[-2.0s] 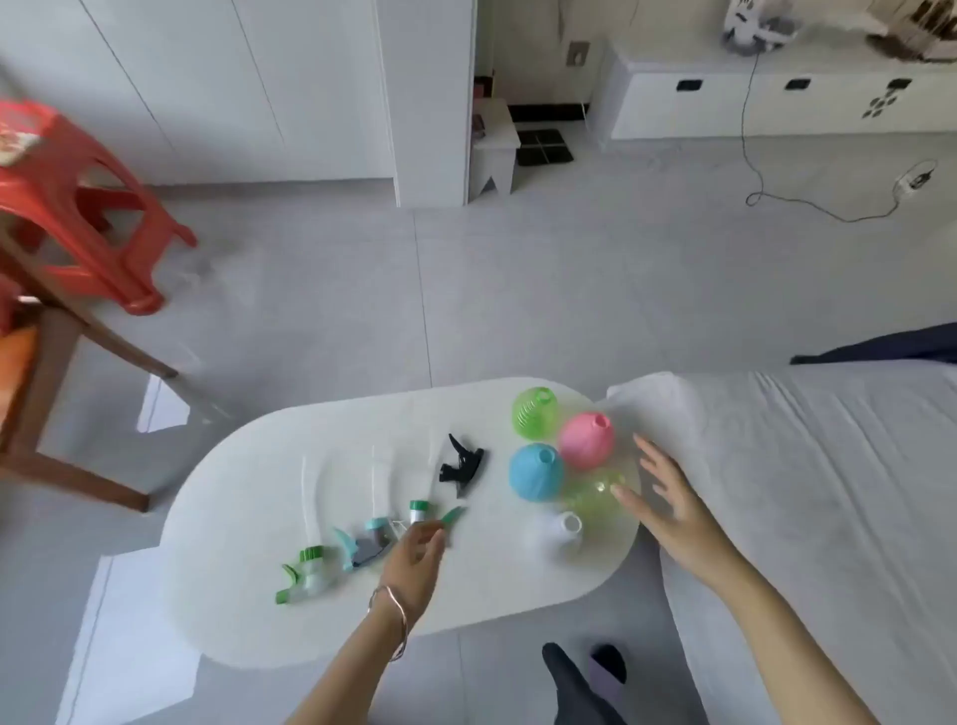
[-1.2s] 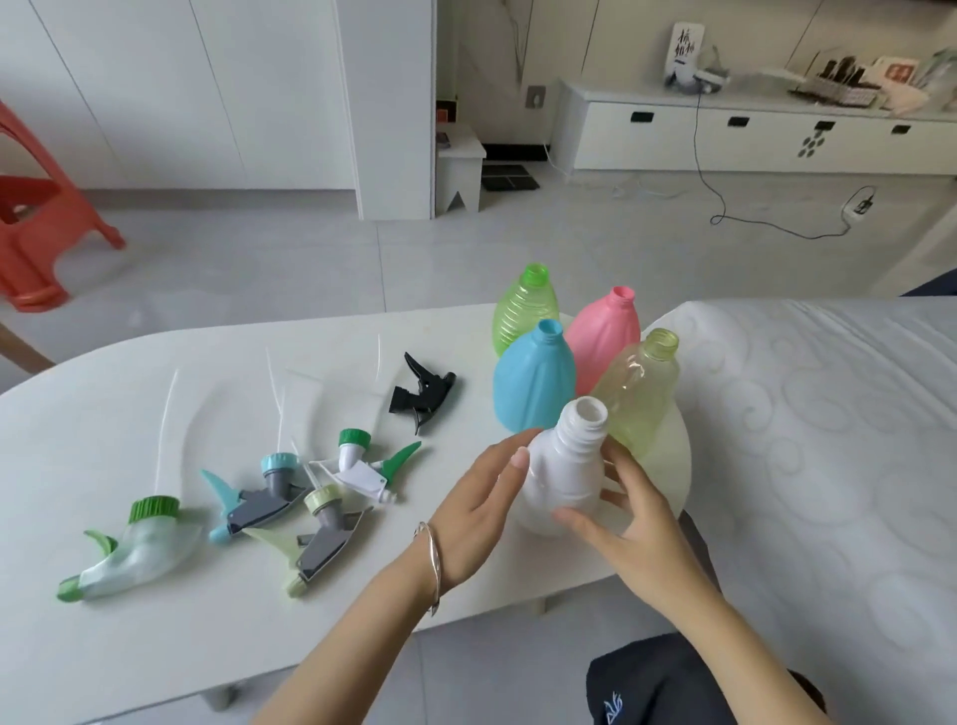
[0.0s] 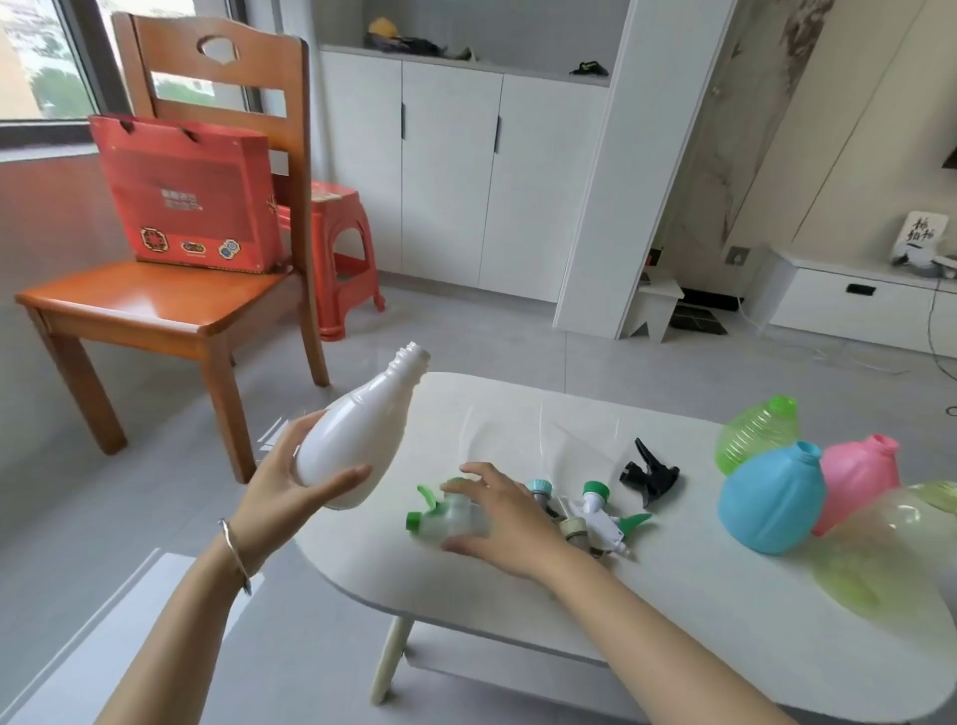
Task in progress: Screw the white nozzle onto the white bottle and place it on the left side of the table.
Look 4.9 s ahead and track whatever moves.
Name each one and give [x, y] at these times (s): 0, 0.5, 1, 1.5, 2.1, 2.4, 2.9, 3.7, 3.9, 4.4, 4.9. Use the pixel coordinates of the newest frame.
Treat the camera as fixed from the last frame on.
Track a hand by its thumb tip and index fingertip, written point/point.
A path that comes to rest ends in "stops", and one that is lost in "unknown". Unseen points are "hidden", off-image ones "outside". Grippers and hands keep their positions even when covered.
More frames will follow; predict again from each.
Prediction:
white plastic bottle: [359, 431] [387, 405] [495, 427] [500, 447] [535, 471] [540, 470] [550, 460] [546, 472] [553, 480] [558, 497] [554, 486]
white spray nozzle with green collar and tip: [449, 517] [530, 413] [734, 440] [710, 444] [664, 447] [671, 442] [678, 441] [673, 442] [677, 436] [666, 419] [646, 394]
left hand: [367, 475]/[348, 409] [396, 440]/[368, 390] [478, 445]/[454, 416] [476, 457]/[463, 428] [500, 447]/[502, 448] [514, 456]/[496, 419] [531, 504]/[503, 416] [523, 472]/[511, 436] [523, 469]/[500, 424] [533, 481]/[548, 485] [547, 496]/[550, 461]
right hand: [439, 539]/[440, 484] [522, 424]/[526, 408] [722, 420]/[713, 422] [684, 435]/[670, 429] [631, 474]/[625, 453] [640, 460]/[629, 454] [648, 457]/[635, 454] [641, 455]/[627, 451] [646, 451]/[634, 449] [646, 424]/[611, 422] [644, 404]/[603, 399]

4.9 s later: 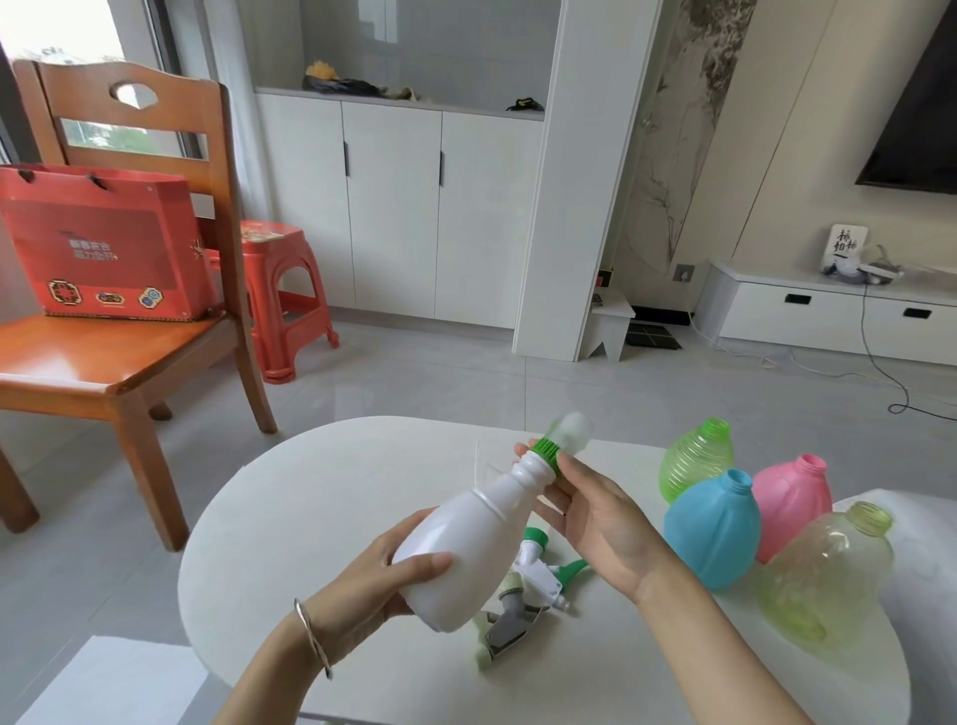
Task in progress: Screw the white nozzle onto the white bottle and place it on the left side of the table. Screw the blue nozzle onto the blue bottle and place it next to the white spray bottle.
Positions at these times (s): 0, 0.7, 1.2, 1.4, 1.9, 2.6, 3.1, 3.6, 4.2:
white plastic bottle: [467, 550] [441, 526] [275, 414] [257, 403] [277, 419] [287, 432] stops
white spray nozzle with green collar and tip: [562, 438] [518, 401] [300, 274] [263, 277] [275, 325] [275, 342] stops
left hand: [454, 566]/[469, 518] [440, 541]/[450, 490] [247, 413]/[270, 384] [231, 397]/[253, 379] [274, 418]/[274, 392] [282, 444]/[264, 414] [297, 455]/[266, 412] [563, 459]/[523, 390] [699, 555]/[653, 481]
right hand: [562, 448]/[524, 443] [509, 426]/[494, 416] [305, 409]/[316, 388] [251, 418]/[282, 374] [279, 432]/[300, 390] [295, 453]/[323, 401] [437, 405]/[434, 359] [690, 451]/[698, 382] [700, 517]/[727, 464]

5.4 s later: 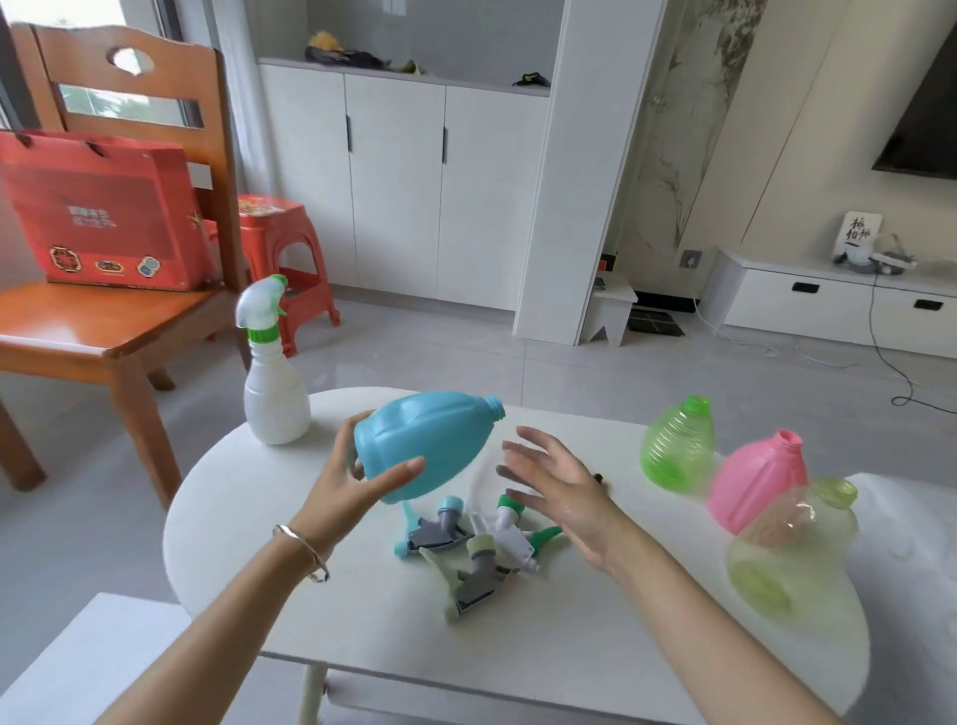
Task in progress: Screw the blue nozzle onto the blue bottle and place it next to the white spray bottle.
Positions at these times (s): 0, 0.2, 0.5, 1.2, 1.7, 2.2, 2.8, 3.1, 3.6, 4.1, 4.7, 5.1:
blue plastic bottle: [426, 441] [349, 437] [329, 428] [338, 432] [365, 443] [420, 482] [426, 468] [430, 473] [430, 480] [434, 471] [413, 451] [352, 422]
blue and gray spray nozzle: [434, 531] [434, 531] [428, 530] [530, 425] [587, 426] [546, 437] [540, 435] [537, 433] [530, 427] [532, 423] [501, 379] [413, 340]
left hand: [417, 469]/[394, 413] [336, 455]/[320, 412] [311, 442]/[301, 405] [315, 433]/[321, 400] [342, 444]/[353, 415] [386, 477]/[407, 450] [405, 496]/[399, 430] [402, 481]/[394, 420] [371, 441]/[420, 463] [390, 457]/[407, 433] [359, 439]/[396, 427] [288, 418]/[329, 420]
right hand: [504, 458]/[509, 431] [454, 494]/[465, 453] [392, 551]/[408, 501] [544, 394]/[514, 404] [587, 407]/[565, 406] [503, 467]/[515, 445] [502, 466]/[503, 446] [503, 457]/[506, 442] [505, 451]/[499, 437] [504, 441]/[499, 432] [445, 435]/[449, 413] [321, 440]/[368, 386]

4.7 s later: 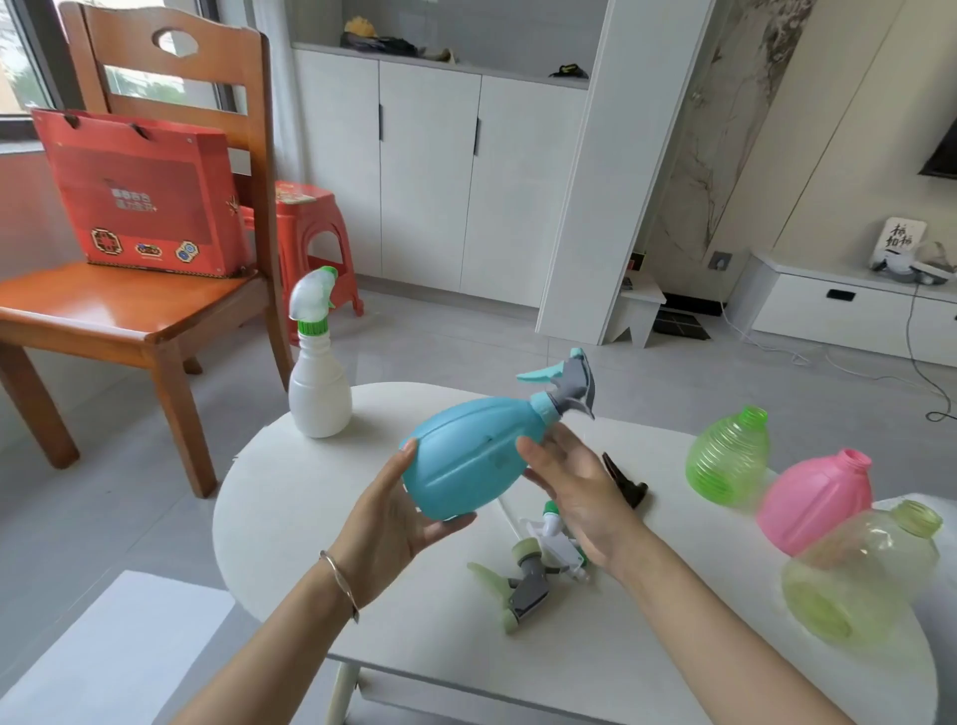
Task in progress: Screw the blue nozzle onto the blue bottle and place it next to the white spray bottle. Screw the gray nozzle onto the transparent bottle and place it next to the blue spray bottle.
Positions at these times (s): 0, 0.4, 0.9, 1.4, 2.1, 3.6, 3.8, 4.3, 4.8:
blue plastic bottle: [473, 454] [409, 421] [392, 404] stops
blue and gray spray nozzle: [567, 384] [474, 340] [413, 326] [396, 327] stops
transparent yellowish bottle: [860, 574] [860, 574] hidden hidden hidden [853, 558] [798, 525] [550, 493] [437, 479]
left hand: [423, 441]/[453, 429] [349, 416]/[386, 418] [310, 393]/[272, 369] [332, 396]/[298, 367] [335, 408]/[285, 385] [904, 600]/[856, 516] [866, 593]/[829, 479] [588, 541]/[565, 459] [457, 511]/[445, 445]
right hand: [513, 441]/[509, 417] [384, 440]/[424, 385] [366, 428]/[404, 366] [359, 429]/[395, 368] [405, 418]/[440, 356] [901, 534]/[904, 516] [874, 507]/[852, 495] [622, 483]/[616, 477] [519, 618]/[505, 548]

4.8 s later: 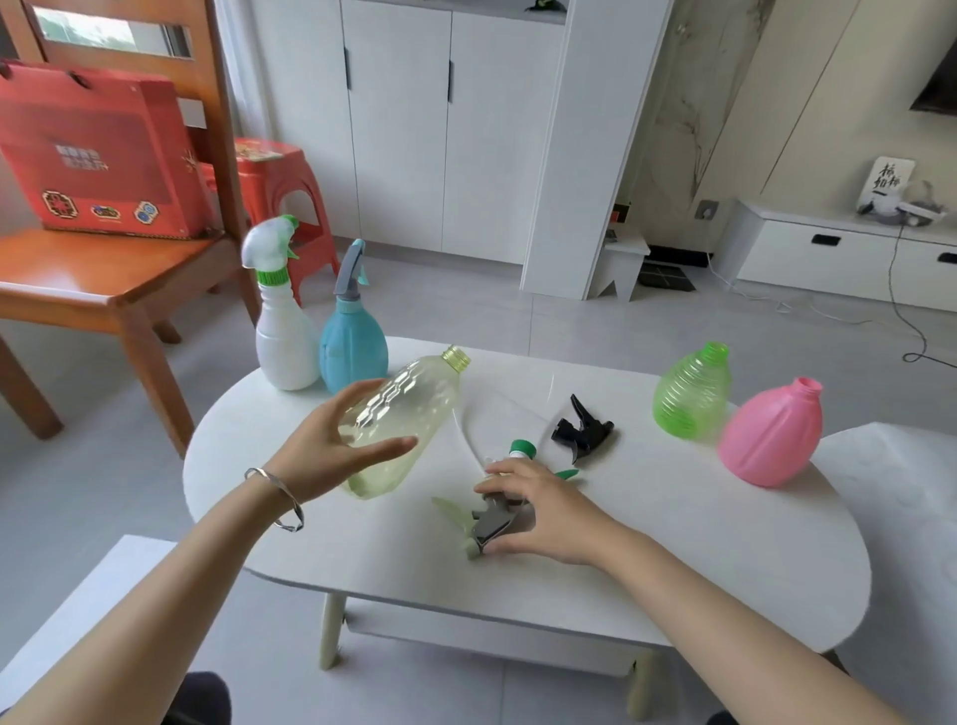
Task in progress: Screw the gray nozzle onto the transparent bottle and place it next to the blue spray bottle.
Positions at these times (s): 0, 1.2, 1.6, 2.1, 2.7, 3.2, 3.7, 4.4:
transparent yellowish bottle: [399, 422] [384, 416] [418, 434] [448, 457] [464, 418] [458, 417] [460, 411] [460, 422]
gray spray nozzle with pale green trigger: [495, 522] [639, 369] [597, 370] [565, 379] [594, 370] [581, 373] [585, 376] [579, 383]
left hand: [413, 447]/[401, 385] [399, 436]/[378, 387] [427, 463]/[417, 395] [450, 468]/[459, 419] [400, 362]/[442, 391] [419, 387]/[428, 394] [432, 406]/[432, 379] [427, 399]/[426, 378]
right hand: [482, 546]/[469, 484] [643, 359]/[625, 357] [576, 374]/[567, 373] [534, 411]/[529, 392] [549, 383]/[557, 374] [552, 384]/[548, 388] [552, 388]/[550, 390] [549, 393]/[548, 397]

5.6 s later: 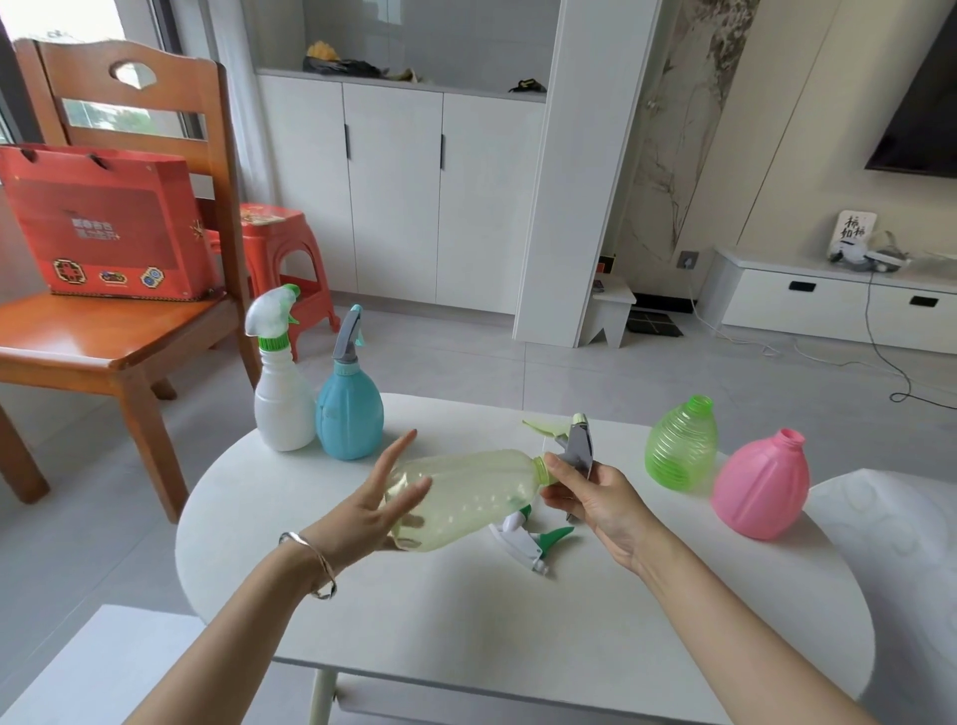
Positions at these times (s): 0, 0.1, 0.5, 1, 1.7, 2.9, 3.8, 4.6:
transparent yellowish bottle: [461, 498] [464, 483] [467, 474] [468, 477] [414, 482] [201, 452] [211, 449] [201, 460]
gray spray nozzle with pale green trigger: [573, 447] [576, 445] [574, 439] [579, 426] [495, 366] [199, 356] [211, 357] [184, 352]
left hand: [440, 482]/[422, 426] [456, 519]/[415, 421] [449, 499]/[424, 426] [433, 466]/[442, 461] [414, 510]/[413, 449] [224, 478]/[211, 436] [231, 476]/[218, 431] [377, 400]/[364, 359]
right hand: [544, 456]/[545, 464] [547, 451]/[546, 462] [548, 446]/[546, 456] [555, 431]/[540, 427] [478, 387]/[476, 391] [223, 459]/[245, 420] [233, 454]/[263, 416] [534, 399]/[544, 353]

